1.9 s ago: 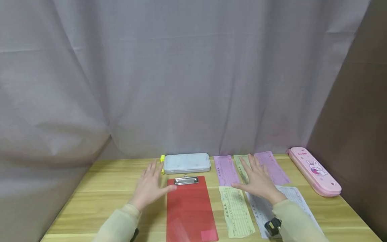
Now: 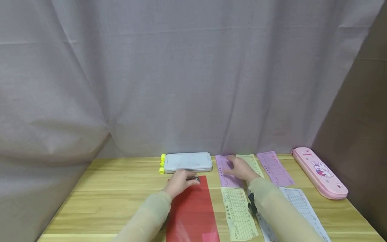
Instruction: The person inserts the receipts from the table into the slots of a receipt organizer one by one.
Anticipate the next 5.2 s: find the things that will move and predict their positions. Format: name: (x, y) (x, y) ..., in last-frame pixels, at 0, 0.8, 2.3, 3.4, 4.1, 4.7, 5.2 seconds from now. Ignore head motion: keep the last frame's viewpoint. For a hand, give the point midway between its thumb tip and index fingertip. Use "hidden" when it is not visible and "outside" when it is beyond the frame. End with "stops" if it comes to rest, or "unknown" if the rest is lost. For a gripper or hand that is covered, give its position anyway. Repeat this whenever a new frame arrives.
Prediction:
pink receipt: (227, 171) (227, 171) (228, 171) (225, 170) (232, 166) (231, 171) (220, 185)
left hand: (205, 178) (202, 180) (198, 180) stops
right hand: (231, 163) (230, 163) (233, 159) (238, 156) (251, 155) (252, 166) (241, 181)

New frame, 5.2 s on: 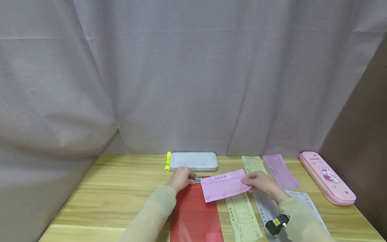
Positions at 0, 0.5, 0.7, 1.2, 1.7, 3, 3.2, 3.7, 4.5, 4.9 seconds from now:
pink receipt: (226, 186) (209, 193) (205, 193) (196, 194) (194, 193) (196, 188) stops
right hand: (247, 182) (230, 186) (227, 188) (219, 190) (212, 190) (212, 185) (212, 185) (216, 185) (226, 177) (240, 175)

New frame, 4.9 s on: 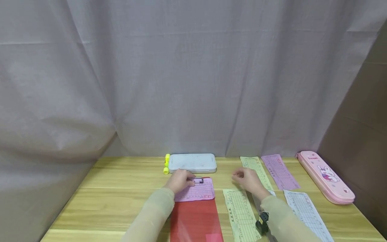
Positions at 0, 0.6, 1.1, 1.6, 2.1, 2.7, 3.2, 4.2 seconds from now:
yellow receipt: (256, 170) (256, 170) (256, 170) (256, 170) (248, 172) (244, 172) (244, 172) (246, 168)
right hand: (239, 175) (254, 168) (261, 166) (260, 162) (258, 162) (259, 163) (261, 163) (269, 164)

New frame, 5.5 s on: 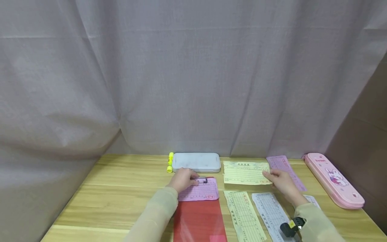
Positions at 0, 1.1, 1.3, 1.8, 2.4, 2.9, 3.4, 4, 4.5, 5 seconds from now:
yellow receipt: (247, 173) (222, 194) (218, 195) (207, 195) (200, 195) (198, 195) (198, 194) (198, 193) stops
right hand: (270, 175) (245, 190) (240, 191) (230, 192) (223, 192) (218, 191) (219, 191) (216, 190) stops

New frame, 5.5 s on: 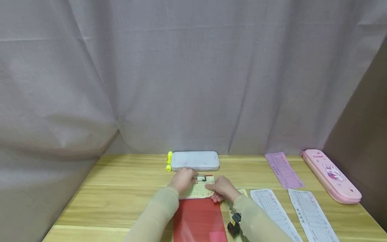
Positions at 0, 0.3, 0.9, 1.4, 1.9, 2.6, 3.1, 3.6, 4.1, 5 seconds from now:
pink receipt: (284, 170) (284, 170) (284, 170) (284, 170) (284, 170) (284, 170) (275, 165) (274, 166) (272, 172) (263, 166)
right hand: (214, 188) (217, 188) (229, 182) (245, 175) (265, 170) (279, 163) (281, 158) (279, 158) (283, 159) (283, 158)

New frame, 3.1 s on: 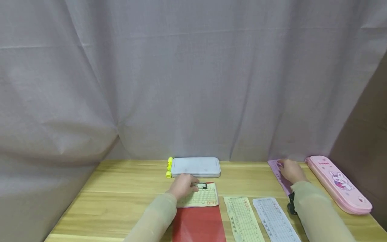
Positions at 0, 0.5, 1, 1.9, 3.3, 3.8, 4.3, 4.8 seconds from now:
pink receipt: (279, 173) (278, 174) (275, 180) (266, 173) (264, 177) (254, 183) (243, 190) (236, 195)
right hand: (284, 164) (283, 164) (287, 165) (287, 164) (286, 170) (275, 174) (264, 179) (257, 185)

